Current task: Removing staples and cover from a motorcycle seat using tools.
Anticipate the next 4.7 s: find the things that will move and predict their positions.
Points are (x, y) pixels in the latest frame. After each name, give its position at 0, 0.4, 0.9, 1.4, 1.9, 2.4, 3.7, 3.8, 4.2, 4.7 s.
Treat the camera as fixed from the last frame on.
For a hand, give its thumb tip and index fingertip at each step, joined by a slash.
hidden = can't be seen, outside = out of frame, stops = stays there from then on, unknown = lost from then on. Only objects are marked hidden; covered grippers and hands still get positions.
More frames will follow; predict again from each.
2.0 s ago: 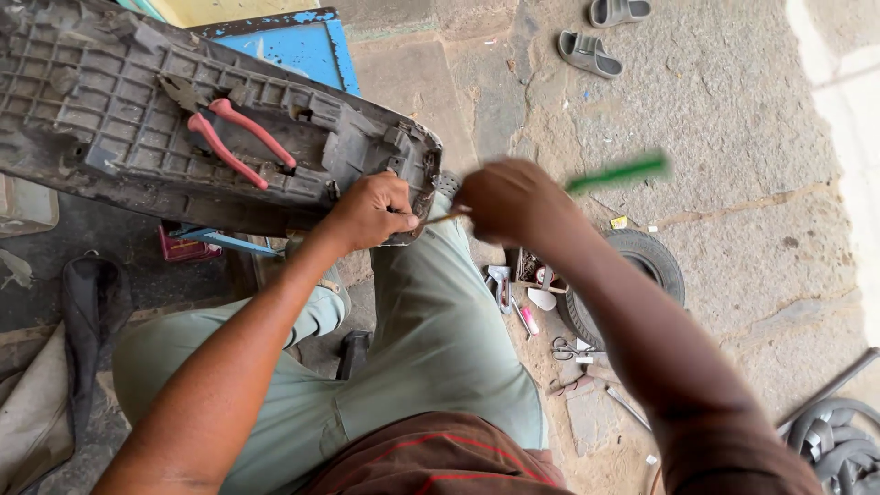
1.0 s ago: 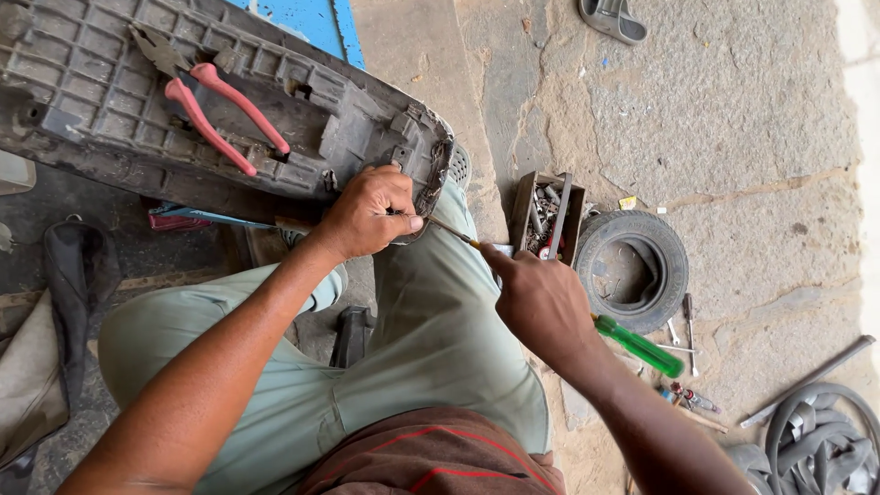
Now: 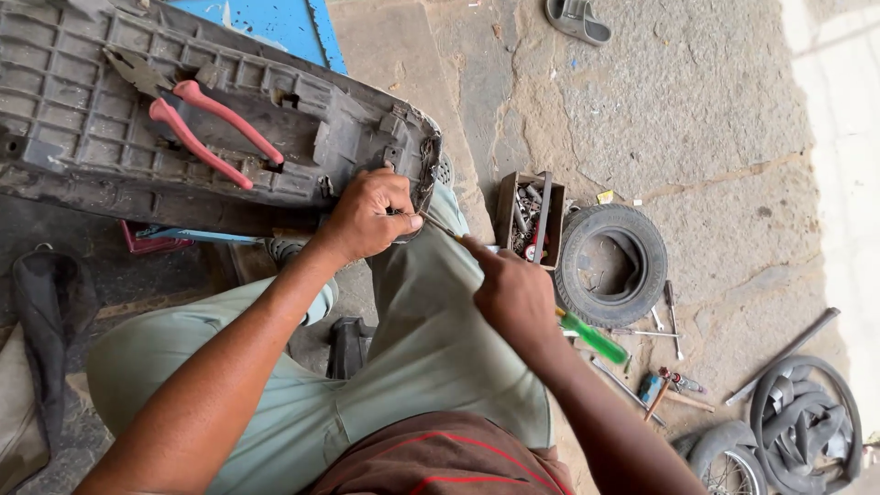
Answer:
long screwdriver with green handle and yellow shaft: (523, 286) (503, 267) (540, 227) (526, 299) (533, 274) (541, 222) (505, 183) (523, 176) (506, 175) (491, 205)
motorcycle seat with ribbed gray plastic base: (165, 117) (173, 112) (172, 112) (183, 116) (167, 123) (161, 119) (162, 108) (163, 108) (171, 103) (156, 99)
left hand: (417, 224)/(403, 224) (415, 224)/(400, 224) (408, 225)/(399, 224) (411, 216)/(401, 217) (411, 215)/(399, 214) (408, 214)/(399, 210) (407, 203)/(396, 206) (407, 206)/(396, 206) (409, 206)/(396, 208) (403, 198)/(392, 203)
right hand: (490, 274)/(461, 237) (486, 262)/(457, 230) (489, 227)/(457, 216) (492, 282)/(460, 255) (483, 255)/(444, 236) (504, 225)/(479, 218) (460, 209)/(458, 206) (468, 202)/(468, 201) (464, 198)/(463, 198) (458, 210)/(460, 216)

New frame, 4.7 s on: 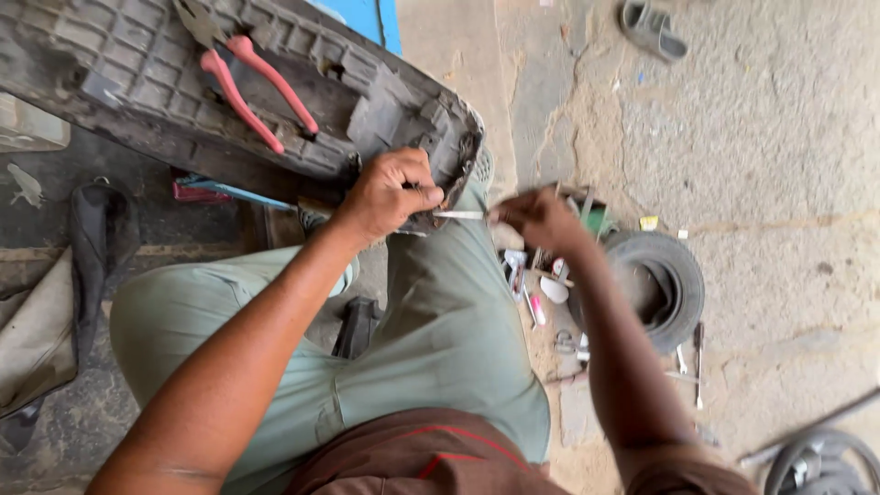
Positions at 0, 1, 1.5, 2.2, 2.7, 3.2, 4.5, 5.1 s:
long screwdriver with green handle and yellow shaft: (529, 216) (572, 276) (571, 276) (539, 267) (496, 260) (526, 242) (491, 183) (585, 114)
motorcycle seat with ribbed gray plastic base: (217, 77) (231, 90) (230, 84) (225, 82) (218, 89) (219, 96) (220, 81) (211, 79)
left hand: (440, 199)/(428, 202) (448, 202)/(433, 204) (450, 203)/(435, 205) (445, 199)/(435, 206) (443, 192)/(431, 197) (411, 118)/(411, 100) (439, 158)/(456, 143) (425, 170)/(442, 149)
right hand: (495, 216)/(496, 223) (503, 240)/(520, 254) (505, 245)/(519, 260) (493, 239)/(501, 244) (490, 240)/(493, 261) (481, 248)/(487, 234) (477, 153)/(483, 168) (570, 21)/(550, 52)

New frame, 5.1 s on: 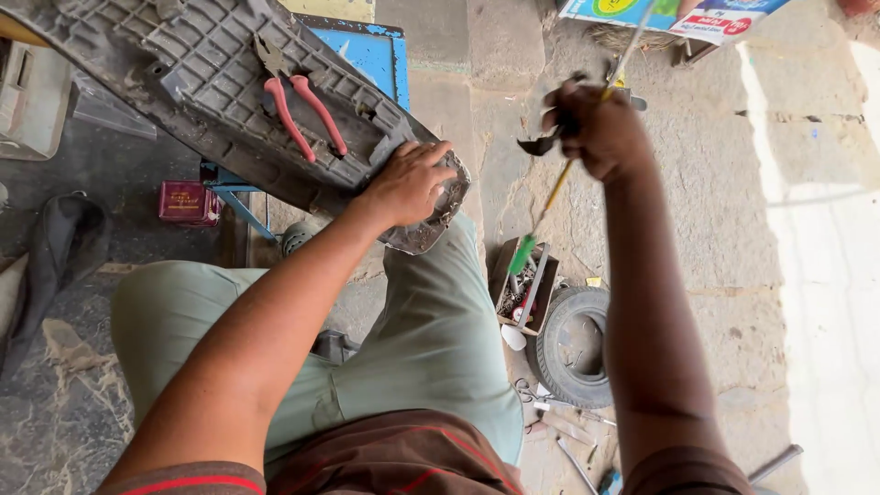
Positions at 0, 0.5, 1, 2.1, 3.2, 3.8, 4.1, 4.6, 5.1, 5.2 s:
long screwdriver with green handle and yellow shaft: (577, 148) (486, 254) (472, 218) (450, 144) (371, 143) (351, 138) (363, 110) (365, 121) (392, 148) (380, 132)
motorcycle seat with ribbed gray plastic base: (264, 94) (259, 104) (262, 99) (260, 91) (264, 97) (241, 101) (242, 80) (256, 96) (283, 94) (285, 90)
black smartphone: hidden hidden hidden hidden hidden outside outside outside (318, 243) (354, 233)
left hand: (438, 189)/(452, 173) (439, 181)/(451, 168) (431, 181)/(451, 170) (418, 172)/(425, 133) outside/(220, 473) outside/(216, 483) outside/(188, 453) outside (311, 299)/(320, 244) (364, 286)/(360, 232)
right hand: (570, 82)/(553, 102) (438, 255)/(442, 214) (446, 202)/(442, 212) (406, 63)/(408, 67) (313, 137)/(326, 96) (286, 129)/(299, 94) (289, 110)/(298, 76) (301, 124)/(305, 88) (330, 137)/(339, 98) (327, 133)/(340, 93)

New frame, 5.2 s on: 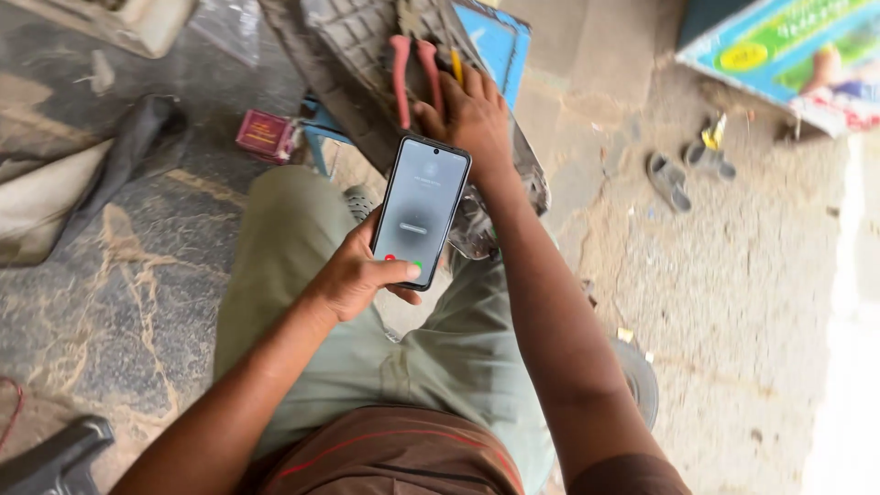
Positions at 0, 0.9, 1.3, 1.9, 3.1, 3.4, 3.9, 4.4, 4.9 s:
long screwdriver with green handle and yellow shaft: (467, 121) (482, 131) (501, 137) (508, 150) (623, 272) (621, 339) (622, 351) (693, 294) (651, 259)
motorcycle seat with ribbed gray plastic base: (392, 52) (394, 58) (426, 53) (442, 61) (460, 61) (458, 60) (452, 57) (458, 51) (459, 51)
left hand: (415, 267)/(424, 214) (492, 315)/(524, 334) (521, 349)/(525, 352) (479, 59)/(496, 48) (551, 235)/(553, 221) (546, 231)/(540, 230) stops
right hand: (418, 107)/(442, 71) (431, 122)/(458, 84) (452, 123)/(482, 81) (492, 139)/(519, 96) (619, 273)/(617, 254) (619, 344)/(622, 313) (617, 364)/(614, 329) (659, 286)/(637, 270) (627, 253)/(618, 251)

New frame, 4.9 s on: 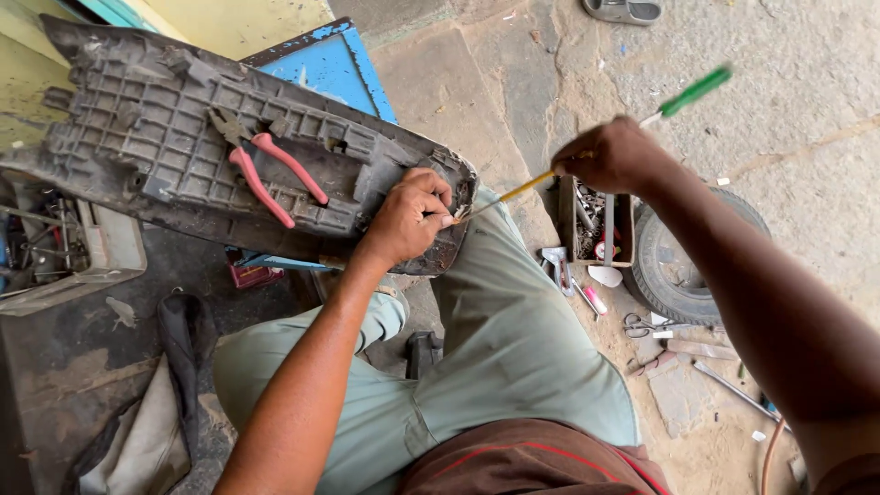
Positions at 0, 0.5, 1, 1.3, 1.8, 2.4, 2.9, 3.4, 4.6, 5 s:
long screwdriver with green handle and yellow shaft: (591, 154) (575, 208) (616, 205) (628, 217) (624, 260) (556, 268) (597, 269) (636, 241) (534, 256) (605, 256)
left hand: (447, 218)/(442, 219) (446, 206)/(441, 207) (448, 204)/(443, 204) (450, 208)/(442, 211) (453, 232)/(448, 228) (450, 190)/(442, 189) (457, 190)/(447, 191) (460, 186)/(453, 185) (453, 182)/(449, 180) (459, 195)/(451, 194)
right hand: (562, 167)/(556, 168) (566, 212)/(562, 205) (586, 210)/(583, 202) (587, 220)/(584, 222) (579, 250)/(574, 248) (552, 257)/(543, 276) (573, 257)/(574, 256) (570, 229)/(578, 235) (529, 251)/(520, 260) (584, 253)/(584, 247)

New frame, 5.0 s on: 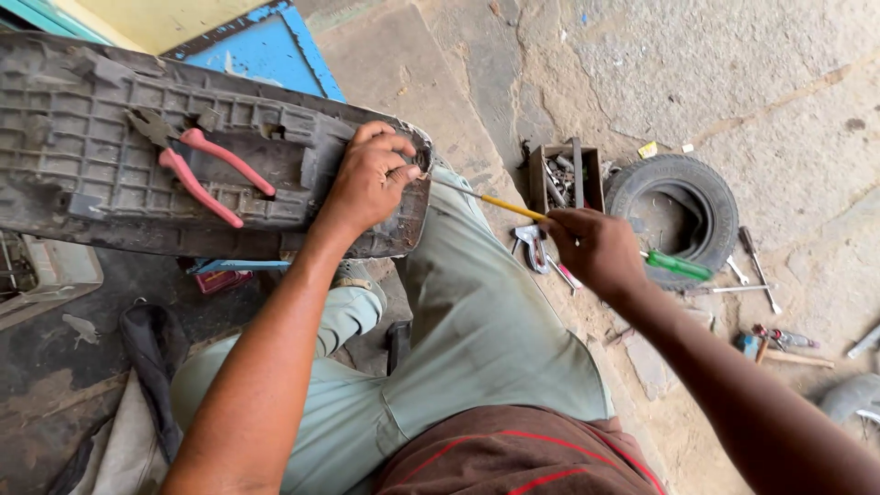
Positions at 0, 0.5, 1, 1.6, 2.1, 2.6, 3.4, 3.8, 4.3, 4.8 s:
long screwdriver with green handle and yellow shaft: (567, 227) (592, 186) (505, 74) (612, 33) (469, 65) (341, 93) (496, 91) (532, 199) (548, 272) (561, 231)
motorcycle seat with ribbed gray plastic base: (172, 151) (162, 151) (154, 162) (148, 166) (133, 176) (133, 176) (133, 176) (157, 156) stops
left hand: (414, 174)/(406, 174) (413, 170)/(405, 172) (411, 174)/(403, 179) (406, 171)/(398, 178) (351, 144)/(368, 116) (340, 191)/(327, 178) (410, 169)/(384, 142) (423, 217)/(394, 171) (401, 187)/(390, 194) (400, 180)/(389, 186)
right hand: (546, 226)/(546, 220) (495, 196)/(501, 209) (467, 119)/(488, 138) (510, 65)/(525, 69) unknown

